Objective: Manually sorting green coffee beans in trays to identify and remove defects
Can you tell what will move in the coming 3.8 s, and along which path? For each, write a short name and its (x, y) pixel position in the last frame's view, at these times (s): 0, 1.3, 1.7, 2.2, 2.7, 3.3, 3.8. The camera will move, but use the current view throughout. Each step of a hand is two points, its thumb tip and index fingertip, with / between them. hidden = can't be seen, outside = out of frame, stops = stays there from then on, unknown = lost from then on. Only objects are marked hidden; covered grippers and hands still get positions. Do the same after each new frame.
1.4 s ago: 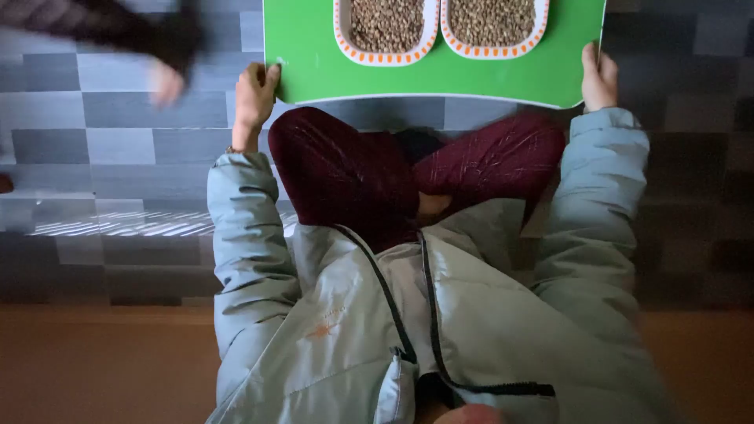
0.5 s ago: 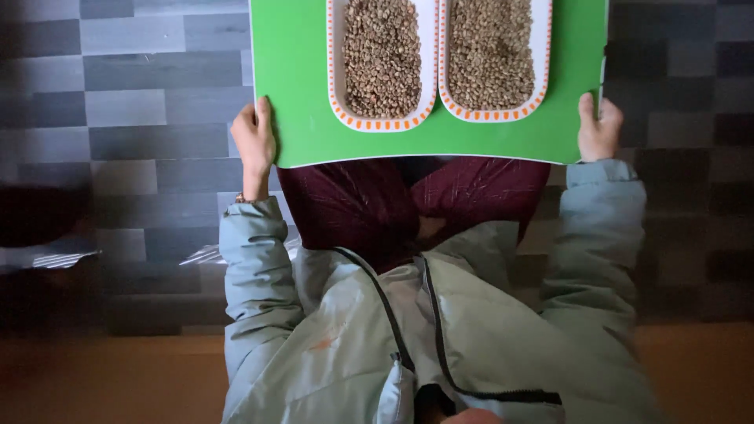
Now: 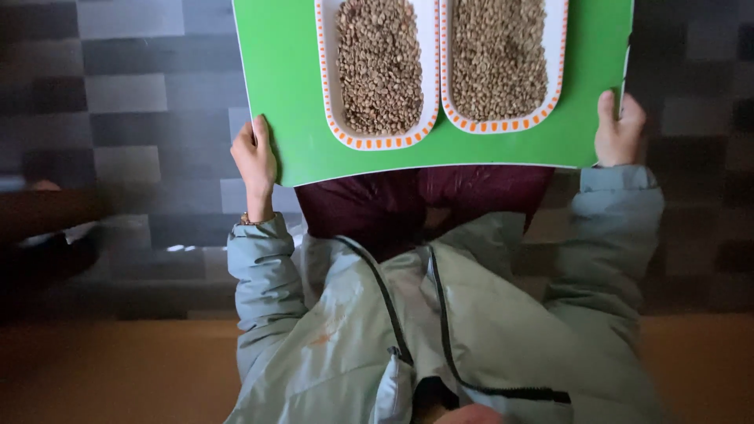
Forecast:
green lap table: (434, 68) (434, 79) (432, 90) (423, 99) (417, 100) stops
left hand: (258, 119)/(265, 143) (277, 148)/(282, 164) (276, 148)/(280, 168) (303, 130)/(290, 111) (360, 110)/(367, 99) (365, 111)/(368, 101) (409, 142)/(406, 138)
right hand: (606, 95)/(601, 96) (587, 131)/(580, 142) (589, 135)/(580, 135) (581, 139)/(575, 145) (583, 136)/(585, 132) (581, 149)/(585, 144) (490, 139)/(483, 136)

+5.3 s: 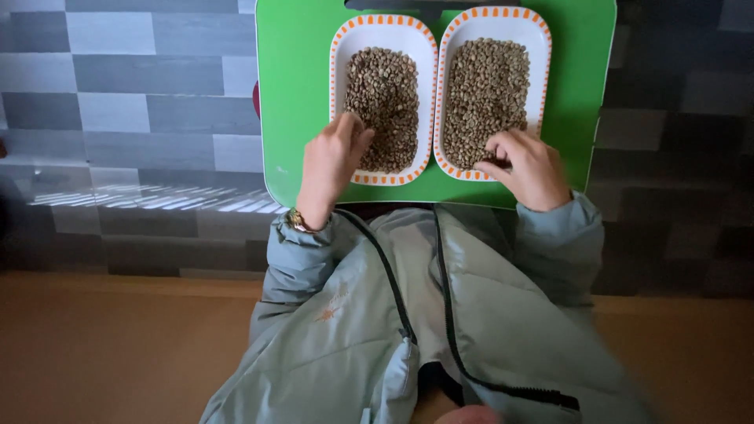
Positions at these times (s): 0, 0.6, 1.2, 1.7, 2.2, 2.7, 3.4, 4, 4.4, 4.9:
white orange-rimmed tray of coffee beans: (383, 99) (383, 99) (383, 99) (386, 100) (366, 88) (450, 104) (509, 103) (486, 104) stops
white orange-rimmed tray of coffee beans: (491, 93) (491, 93) (491, 93) (496, 97) (457, 97) (376, 103) stops
left hand: (373, 133)/(358, 134) (366, 139)/(358, 132) (344, 127)/(336, 117) (347, 122)/(341, 133) (317, 121)/(317, 128) (395, 127)/(397, 127) (367, 129)/(357, 107) (371, 112)/(367, 84) (380, 114)/(376, 110) (398, 138)/(397, 136)
right hand: (482, 170)/(492, 150) (472, 153)/(475, 144) (492, 131)/(500, 122) (538, 116)/(535, 111) (499, 121)/(501, 109) (537, 116)/(493, 101) (549, 121)/(547, 109) (530, 118)/(535, 102) (528, 125)/(534, 111) (403, 142)/(408, 140)

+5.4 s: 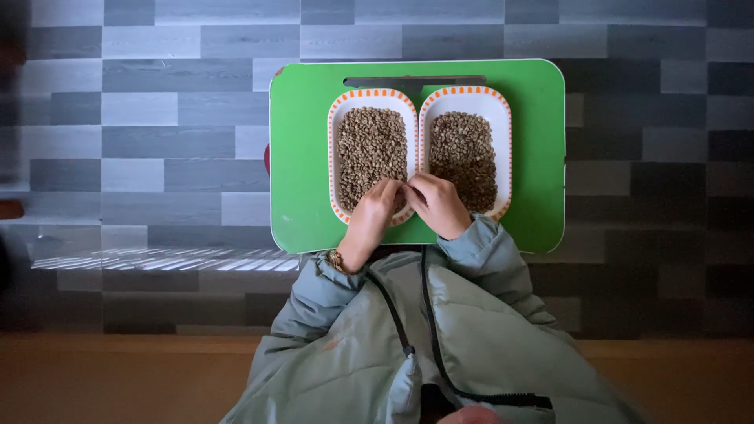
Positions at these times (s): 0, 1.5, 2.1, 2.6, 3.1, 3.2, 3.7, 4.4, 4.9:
left hand: (399, 196)/(403, 190) (459, 201)/(469, 170) (386, 179)/(382, 166) (386, 180)/(381, 183) (430, 197)/(433, 198) (446, 189)/(450, 190) (437, 184)/(447, 167) (375, 202)/(376, 191) (372, 206)/(365, 201)
right hand: (407, 185)/(411, 194) (476, 175)/(474, 169) (442, 186)/(442, 181) (434, 194)/(434, 192) (449, 185)/(446, 184) (465, 181)/(461, 180) (482, 175)/(487, 167) (388, 197)/(383, 188) (371, 193)/(374, 193)

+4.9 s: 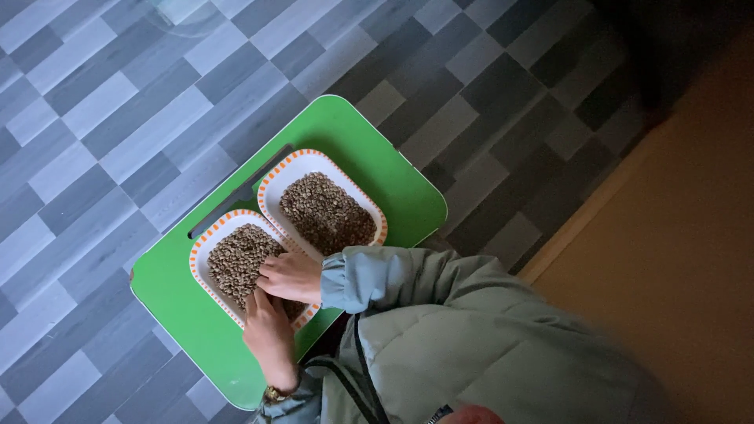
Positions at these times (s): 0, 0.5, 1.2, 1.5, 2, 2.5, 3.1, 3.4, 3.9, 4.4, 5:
left hand: (275, 296)/(266, 298) (272, 296)/(269, 294) (274, 290)/(271, 288) (273, 283)/(273, 289) (324, 243)/(319, 244) (278, 279)/(255, 281) (255, 285)/(255, 285) (248, 285)/(249, 281) (254, 281)/(254, 274) (284, 236)/(278, 212) (248, 295)/(218, 294)
right hand: (270, 282)/(273, 280) (277, 283)/(278, 285) (299, 275)/(286, 277) (295, 274)/(285, 277) (331, 223)/(318, 227) (298, 246)/(288, 235) (252, 270)/(252, 270) (259, 269)/(253, 268) (282, 236)/(271, 237) (300, 198)/(287, 199) (274, 252)/(251, 242)

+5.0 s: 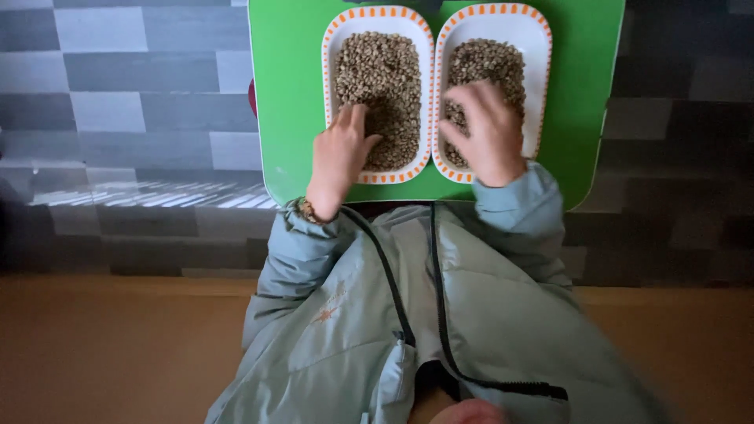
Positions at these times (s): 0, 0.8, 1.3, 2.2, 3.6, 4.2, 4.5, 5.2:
left hand: (374, 137)/(360, 112) (378, 121)/(382, 112) (412, 115)/(417, 107) (387, 97)/(389, 81) (375, 126)/(370, 100) (372, 107)/(376, 103) (405, 107)/(413, 100) (386, 124)/(370, 102)
right hand: (445, 123)/(450, 95) (393, 112)/(387, 106) (444, 104)/(437, 100) (477, 115)/(486, 93) (395, 119)/(390, 101) (402, 110)/(397, 106) (458, 88)/(455, 82) (422, 103)/(424, 78)

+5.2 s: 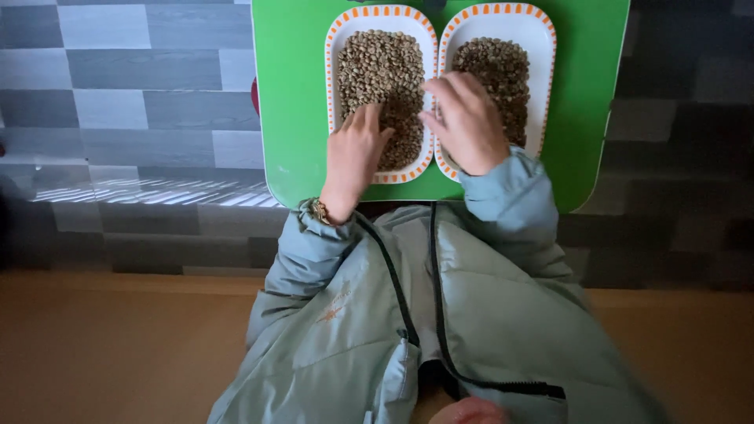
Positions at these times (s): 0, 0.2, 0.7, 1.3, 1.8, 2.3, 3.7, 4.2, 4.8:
left hand: (388, 131)/(372, 109) (379, 132)/(366, 117) (374, 129)/(373, 111) (379, 132)/(378, 106) (381, 129)/(382, 117) (374, 124)/(381, 115) (373, 116)/(369, 89) (376, 114)/(378, 99) (377, 122)/(376, 109)
right hand: (425, 111)/(427, 87) (406, 111)/(404, 81) (397, 125)/(392, 109) (400, 125)/(390, 104) (396, 116)/(387, 108) (396, 119)/(387, 113) (460, 112)/(452, 98) (398, 121)/(386, 88) (393, 120)/(387, 104)

